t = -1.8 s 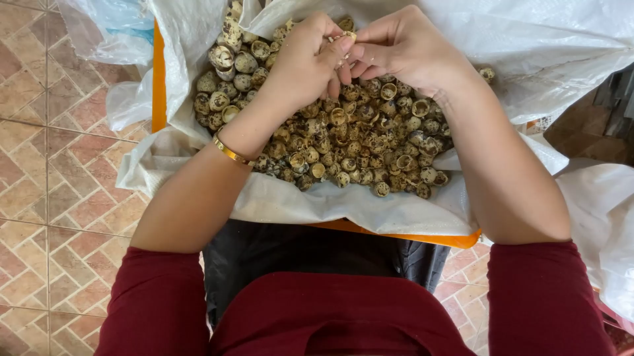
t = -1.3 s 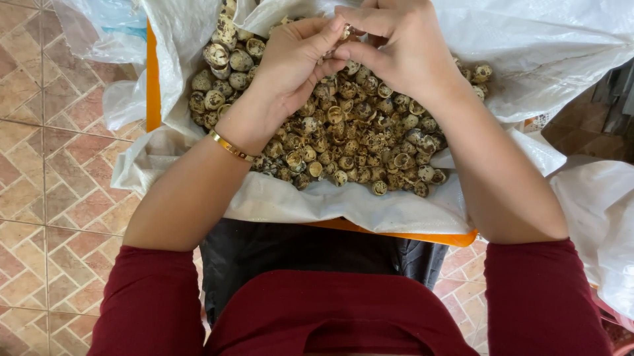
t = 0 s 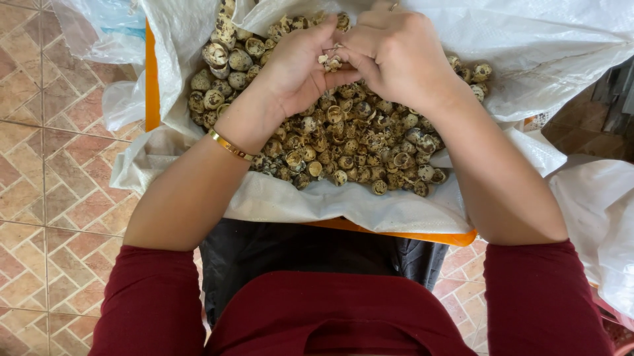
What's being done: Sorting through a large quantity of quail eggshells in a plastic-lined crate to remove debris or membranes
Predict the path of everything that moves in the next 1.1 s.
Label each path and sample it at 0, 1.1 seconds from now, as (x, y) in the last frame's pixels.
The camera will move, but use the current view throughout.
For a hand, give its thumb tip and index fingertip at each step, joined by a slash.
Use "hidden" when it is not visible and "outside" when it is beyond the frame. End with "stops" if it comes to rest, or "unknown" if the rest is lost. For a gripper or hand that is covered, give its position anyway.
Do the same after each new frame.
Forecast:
right hand: (333, 45)/(341, 52) (346, 52)/(350, 55)

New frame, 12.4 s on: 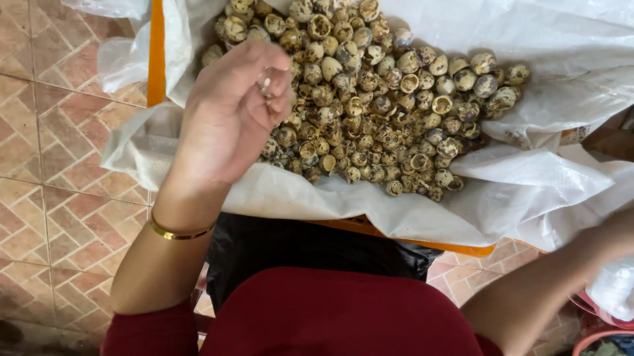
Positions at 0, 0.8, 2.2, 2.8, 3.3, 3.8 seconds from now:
speckled quail eggshell: hidden hidden (400, 66) (405, 54) (405, 45) (419, 40)
left hand: (270, 57)/(285, 63) (336, 67)/(350, 83) (403, 77)/(389, 78) (413, 55)/(407, 66) (401, 37)/(393, 54) (391, 24)/(388, 48)
right hand: (559, 80)/(558, 67) (426, 47)/(422, 52) (409, 51)/(399, 83) (424, 30)/(401, 73) (400, 68)/(386, 45) (406, 45)/(398, 55)

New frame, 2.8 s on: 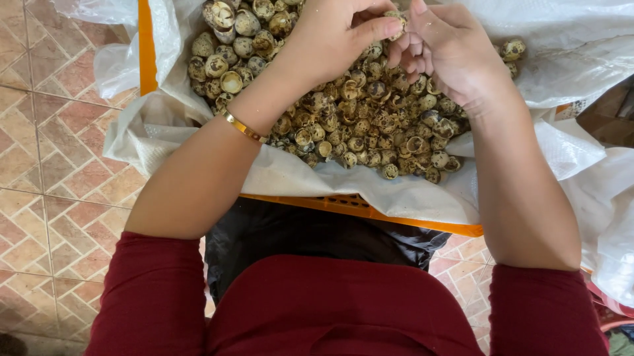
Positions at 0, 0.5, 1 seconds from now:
speckled quail eggshell: (395, 24) (394, 14) (408, 10)
left hand: (403, 23)/(397, 36) (390, 6)/(383, 26) outside/(378, 23)
right hand: outside/(392, 47) (390, 36)/(375, 16) (395, 15)/(388, 28)

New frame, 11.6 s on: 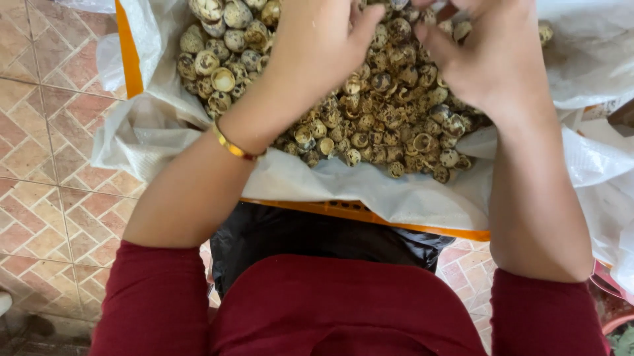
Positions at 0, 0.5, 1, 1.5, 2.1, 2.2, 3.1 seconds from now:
left hand: (376, 4)/(363, 20) (369, 50)/(387, 40) (364, 133)/(370, 140) (450, 153)/(458, 149) (329, 115)/(344, 105) (292, 75)/(317, 63) (309, 118)/(302, 34)
right hand: (417, 22)/(418, 14) (438, 110)/(422, 91) (526, 150)/(510, 95) (530, 138)/(517, 107) (523, 133)/(507, 110) stops

